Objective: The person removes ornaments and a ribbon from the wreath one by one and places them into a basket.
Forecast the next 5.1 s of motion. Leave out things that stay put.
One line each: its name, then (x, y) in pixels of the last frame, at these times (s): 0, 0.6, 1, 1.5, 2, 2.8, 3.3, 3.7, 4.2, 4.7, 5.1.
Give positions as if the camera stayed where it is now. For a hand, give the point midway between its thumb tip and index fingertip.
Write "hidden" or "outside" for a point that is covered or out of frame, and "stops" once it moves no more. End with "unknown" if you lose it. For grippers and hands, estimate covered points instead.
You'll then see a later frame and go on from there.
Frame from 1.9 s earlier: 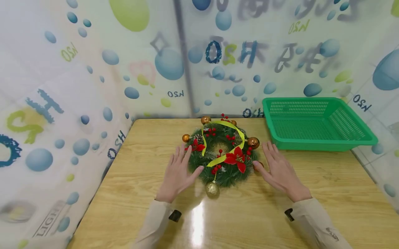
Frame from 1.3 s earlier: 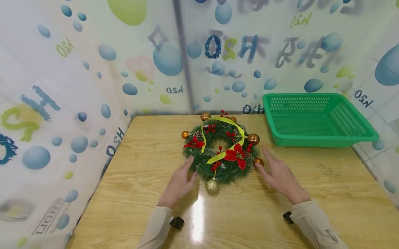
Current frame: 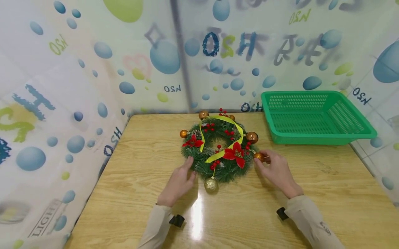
small shiny orange ball ornament: (259, 157) (259, 152) (259, 150) (261, 149) (264, 147) (282, 132) (292, 122) (299, 114) (301, 112) (315, 108) (319, 108)
right hand: (254, 157) (253, 152) (254, 149) (256, 149) (259, 146) (274, 130) (286, 120) (292, 113) (296, 111) (307, 109) (311, 109)

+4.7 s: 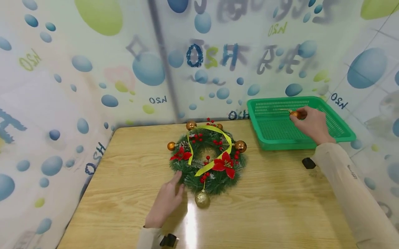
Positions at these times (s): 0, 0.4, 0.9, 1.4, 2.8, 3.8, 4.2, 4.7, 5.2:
small shiny orange ball ornament: (298, 115) (302, 114) (303, 114) (287, 131) stops
right hand: (291, 115) (294, 114) (295, 114) (299, 114) (265, 133) (217, 179) (204, 193) (201, 196) (199, 199)

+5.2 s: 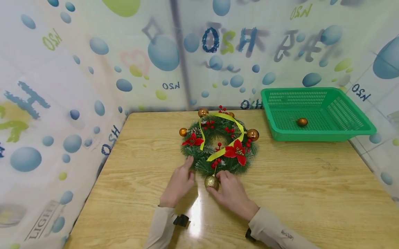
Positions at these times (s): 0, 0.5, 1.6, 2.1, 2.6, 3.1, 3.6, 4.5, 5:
pale gold glitter ball ornament: (212, 183) (212, 182) (216, 175) (218, 173) (225, 172) (227, 167) (225, 161) (238, 149) (248, 142)
right hand: (209, 185) (210, 184) (213, 177) (214, 174) (221, 173) (222, 167) (220, 161) (233, 149) (245, 141)

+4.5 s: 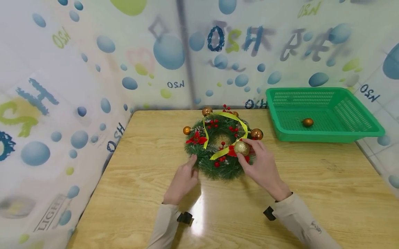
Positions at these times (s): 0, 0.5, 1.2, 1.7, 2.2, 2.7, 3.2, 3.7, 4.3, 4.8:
pale gold glitter ball ornament: (241, 148) (255, 142) (281, 126) (297, 115) (307, 109) (316, 104) (323, 101) (328, 102) (327, 105) (298, 126)
right hand: (236, 148) (248, 141) (269, 124) (284, 116) (293, 111) (303, 107) (313, 104) (318, 105) (317, 107) (316, 107)

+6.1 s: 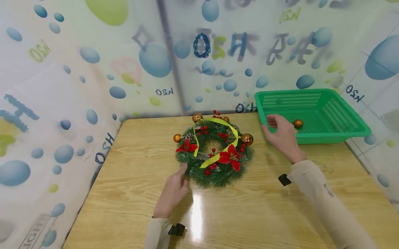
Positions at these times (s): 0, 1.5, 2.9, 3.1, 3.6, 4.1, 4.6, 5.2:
large shiny copper ball ornament: (247, 140) (245, 138) (252, 124) (263, 121) (288, 114) (304, 111) (318, 108) (319, 107)
right hand: (261, 122) (243, 137) (252, 123) (262, 120) (285, 112) (299, 110) (309, 108) (315, 108)

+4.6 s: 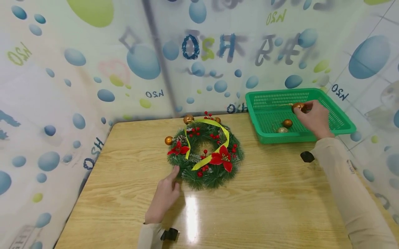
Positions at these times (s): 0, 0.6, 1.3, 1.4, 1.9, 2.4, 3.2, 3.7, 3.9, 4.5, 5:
large shiny copper ball ornament: (299, 108) (297, 106) (307, 128) stops
left hand: (175, 175) (174, 175) (174, 176) (174, 176) (174, 176) (174, 176) (174, 175) (174, 175) (174, 175) (172, 169) (171, 165)
right hand: (297, 107) (302, 107) (307, 110) (305, 109) (276, 119) (254, 133) (239, 146) (235, 150) (235, 151) (237, 156) (236, 163)

